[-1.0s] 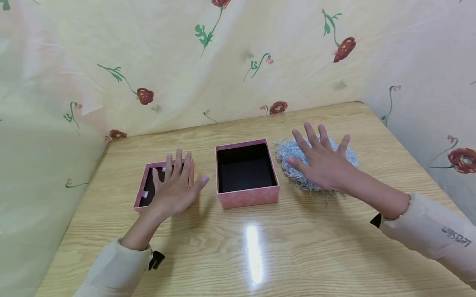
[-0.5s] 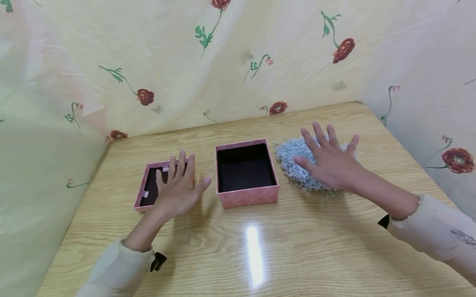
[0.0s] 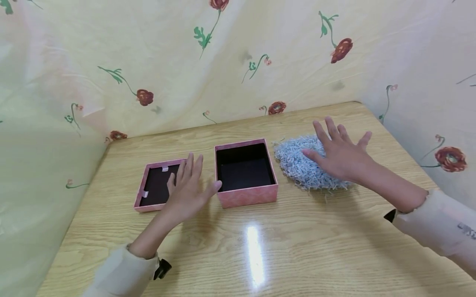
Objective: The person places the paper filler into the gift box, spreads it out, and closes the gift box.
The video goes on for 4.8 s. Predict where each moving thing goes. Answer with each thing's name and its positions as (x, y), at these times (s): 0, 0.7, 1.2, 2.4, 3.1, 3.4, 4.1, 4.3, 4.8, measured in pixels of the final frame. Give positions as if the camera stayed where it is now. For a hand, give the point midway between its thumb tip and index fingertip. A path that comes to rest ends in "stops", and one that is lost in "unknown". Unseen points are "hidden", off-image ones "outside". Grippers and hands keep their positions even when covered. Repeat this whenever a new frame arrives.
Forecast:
light blue shredded paper filler: (312, 165) (312, 165) (312, 165) (314, 164) (317, 165) (322, 159) (334, 144) (336, 141) (343, 125)
left hand: (218, 167) (230, 171) (234, 172) stops
right hand: (317, 135) (328, 133) (327, 136) (320, 158) (328, 154) (334, 147) (349, 132) (351, 129) (358, 116)

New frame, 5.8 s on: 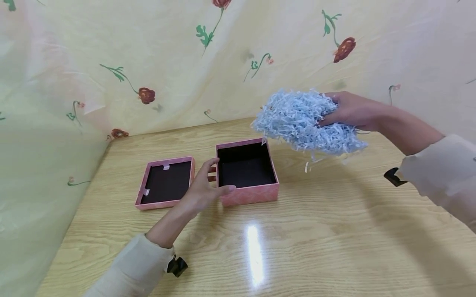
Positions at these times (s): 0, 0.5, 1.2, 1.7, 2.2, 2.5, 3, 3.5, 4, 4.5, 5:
light blue shredded paper filler: (306, 122) (281, 128) (251, 149) (242, 164) (237, 162) (235, 165) (234, 168) (230, 170) (234, 169) (238, 170) (238, 170)
right hand: (319, 116) (293, 120) (263, 134) (251, 150) (248, 152) (246, 158) (245, 166) (235, 172) (238, 176) (239, 164) (237, 145)

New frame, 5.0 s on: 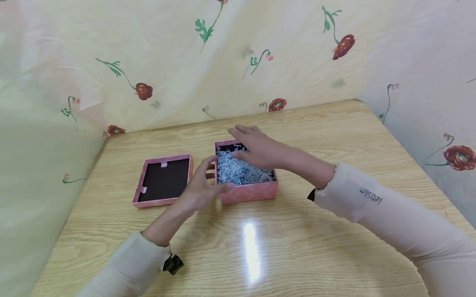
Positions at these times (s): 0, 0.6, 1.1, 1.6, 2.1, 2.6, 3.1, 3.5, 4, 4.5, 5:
pink gift box lid with ribbon: (164, 181) (164, 181) (164, 181) (164, 181) (164, 179) (164, 179) (164, 179) (164, 181) (160, 177) (160, 166) (175, 152)
left hand: (232, 169) (205, 164) (179, 161) (146, 160) (142, 174) (150, 183) (150, 181) (149, 181) (144, 176) (143, 166) (158, 156)
right hand: (237, 142) (221, 143) (199, 156) (184, 172) (187, 179) (181, 183) (180, 185) (181, 188) (179, 183) (178, 175) (198, 162)

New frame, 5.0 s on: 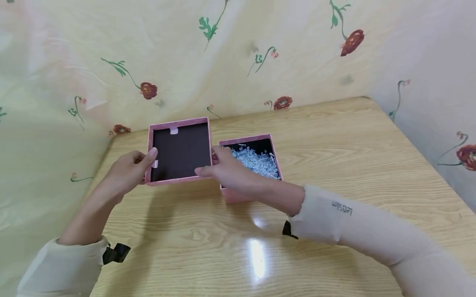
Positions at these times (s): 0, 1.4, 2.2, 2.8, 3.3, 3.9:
pink gift box lid with ribbon: (180, 152) (251, 136) (251, 124) (255, 126) (256, 141) (251, 147)
left hand: (162, 156) (229, 144) (224, 128) (223, 136) (225, 151) (221, 161)
right hand: (203, 163) (289, 142) (301, 123) (304, 125) (300, 139) (297, 147)

